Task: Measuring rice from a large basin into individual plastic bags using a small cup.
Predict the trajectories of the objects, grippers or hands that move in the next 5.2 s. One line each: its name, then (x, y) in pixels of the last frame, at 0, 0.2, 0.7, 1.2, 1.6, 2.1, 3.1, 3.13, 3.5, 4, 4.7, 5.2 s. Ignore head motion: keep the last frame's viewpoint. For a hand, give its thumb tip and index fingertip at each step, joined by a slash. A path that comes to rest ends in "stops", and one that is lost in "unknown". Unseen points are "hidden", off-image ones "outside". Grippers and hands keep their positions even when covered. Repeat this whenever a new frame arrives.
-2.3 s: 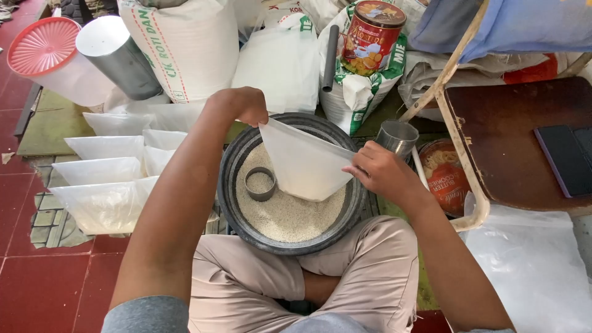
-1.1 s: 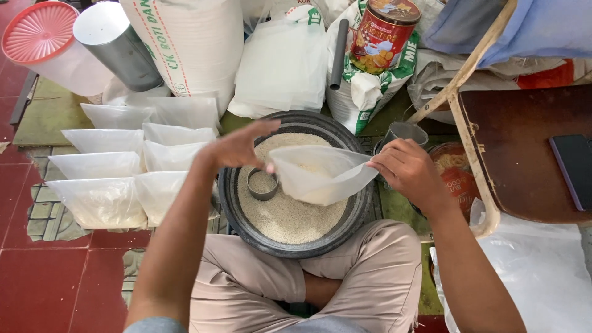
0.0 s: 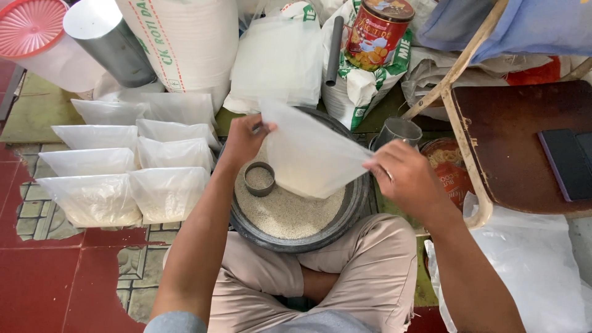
clear plastic bag of rice: (312, 155) (313, 144) (311, 138) (309, 139) (311, 141) (310, 141) (315, 151) (315, 151) (315, 164) (329, 175) (300, 179) (309, 178)
left hand: (273, 130)/(273, 127) (278, 109)/(272, 117) (272, 108)/(275, 116) (268, 107)/(272, 118) (275, 135)/(274, 130) (267, 127)/(272, 134) (285, 166)/(285, 171) (285, 169)/(285, 174) (292, 186)/(289, 184) (295, 198)/(298, 195) (271, 187)/(265, 172) (255, 187)/(262, 187)
right hand: (365, 164)/(370, 168) (355, 152)/(366, 158) (344, 155)/(376, 113) (334, 149)/(332, 161) (333, 163)/(338, 154) (347, 156)/(346, 160) (362, 140)/(356, 146) (360, 141)/(354, 147) (355, 151)/(352, 155) (362, 153)/(360, 172) (330, 183)/(330, 166) (336, 166)/(337, 170)

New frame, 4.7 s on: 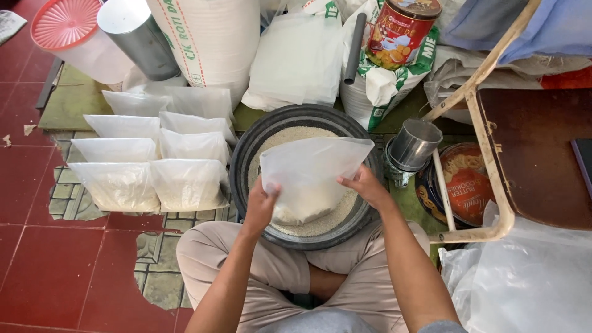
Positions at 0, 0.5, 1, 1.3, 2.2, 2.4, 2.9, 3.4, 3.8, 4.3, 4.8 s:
clear plastic bag of rice: (310, 178) (318, 177) (321, 181) (304, 176) (307, 175) (305, 173) (308, 170) (305, 184) (313, 191) (317, 196) (317, 203)
left hand: (280, 185)/(275, 170) (263, 184)/(271, 184) (285, 186)/(281, 183) (261, 185)/(267, 191) (264, 185)/(268, 189) (274, 188)/(263, 183) (268, 184)/(277, 192) (284, 200)/(281, 199) (282, 195)/(287, 206) (286, 197)/(284, 201) (291, 203)/(290, 206)
right hand: (340, 183)/(341, 166) (348, 166)/(349, 170) (350, 173)/(350, 169) (349, 167)/(350, 167) (348, 173)/(347, 171) (349, 168)/(344, 166) (352, 168)/(351, 174) (332, 180)/(336, 188) (349, 174)/(347, 180) (356, 175)/(356, 172) (352, 187)/(352, 184)

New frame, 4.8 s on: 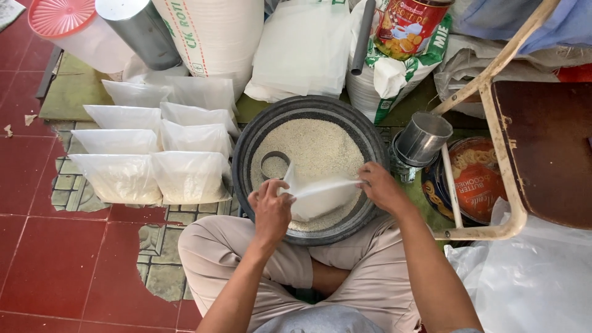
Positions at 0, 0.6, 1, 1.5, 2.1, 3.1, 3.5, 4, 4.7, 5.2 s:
clear plastic bag of rice: (320, 196) (301, 169) (311, 168) (316, 157) (292, 159) (300, 167) (240, 173) (127, 202) (103, 223) (113, 195)
left hand: (293, 196)/(293, 199) (265, 179)/(258, 180) (270, 150)/(267, 157) (290, 128)/(292, 134) (241, 132)/(247, 136) (261, 129)/(262, 134) (197, 125)/(197, 129) (84, 181)/(82, 183) (65, 212)/(70, 213) (87, 174)/(90, 176)
right hand: (357, 180)/(356, 178) (317, 140)/(318, 148) (371, 140)/(365, 149) (353, 164)/(366, 143) (343, 140)/(346, 153) (373, 126)/(370, 137) (305, 131)/(307, 143) (176, 183)/(179, 190) (137, 215)/(141, 218) (144, 174)/(152, 177)

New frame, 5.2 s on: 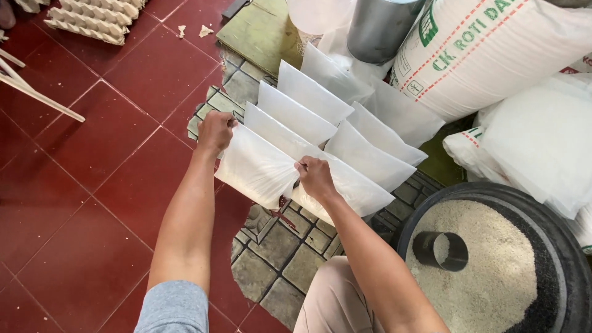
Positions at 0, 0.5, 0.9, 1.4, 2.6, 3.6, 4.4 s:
clear plastic bag of rice: (256, 167) (259, 168) (283, 208) stops
small dark metal cup: (440, 251) (440, 251) (440, 251) (440, 251) (429, 258) (432, 260) (443, 279)
left hand: (235, 123)/(236, 126) (234, 123)/(229, 116) (297, 143)/(292, 128) (448, 277)/(449, 242) (427, 288)/(446, 242) (432, 292)/(444, 244) (459, 300)/(448, 250)
right hand: (296, 165)/(299, 171) (308, 171)/(309, 162) (486, 255)/(491, 243) (519, 332)/(525, 318) outside/(521, 329) outside outside

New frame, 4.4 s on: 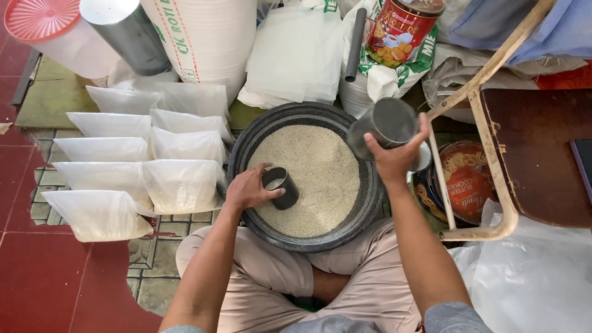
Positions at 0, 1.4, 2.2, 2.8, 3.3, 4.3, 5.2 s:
small dark metal cup: (280, 188) (286, 203) (284, 192) stops
large steel measuring cup: (383, 129) (321, 156) (306, 142) (300, 131) (311, 132) (325, 153) (304, 134)
left hand: (281, 193)/(268, 167) (278, 176)/(279, 183) (289, 210)/(286, 175) (285, 211)/(285, 173) (287, 207)/(285, 173) stops
right hand: (362, 133)/(420, 111) (344, 146)/(320, 150) (302, 150)/(332, 140) (286, 143)/(295, 144) (302, 149)/(311, 147) (322, 155)/(325, 147) (294, 151)/(300, 149)

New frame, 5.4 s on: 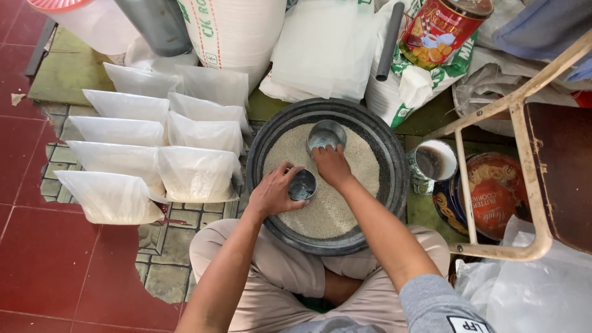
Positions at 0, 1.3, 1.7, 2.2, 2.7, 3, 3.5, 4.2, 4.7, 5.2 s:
small dark metal cup: (301, 185) (299, 183) (298, 183) (297, 179) (298, 180) (298, 181) (299, 180) (294, 173) (296, 172) (311, 177)
green and white patterned mug: (431, 166) (431, 166) (428, 165) (424, 150) (364, 166) (362, 165) (336, 191) (344, 189) (370, 177) (374, 180)
left hand: (306, 204)/(302, 168) (304, 200)/(300, 165) (303, 199)/(298, 165) (304, 197)/(293, 161) (305, 196)/(298, 160) (303, 198)/(297, 161) (304, 196)/(298, 161) (299, 187)/(291, 154) (300, 185)/(293, 155) (313, 196)/(311, 160)
right hand: (316, 156)/(318, 157) (425, 168)/(449, 176) (424, 165)/(420, 174) (403, 172)/(416, 173) (343, 191)/(361, 189) (344, 185)/(362, 148) (341, 215)/(331, 175) (344, 192)/(367, 210) (370, 191)/(386, 208) (365, 194)/(397, 210)

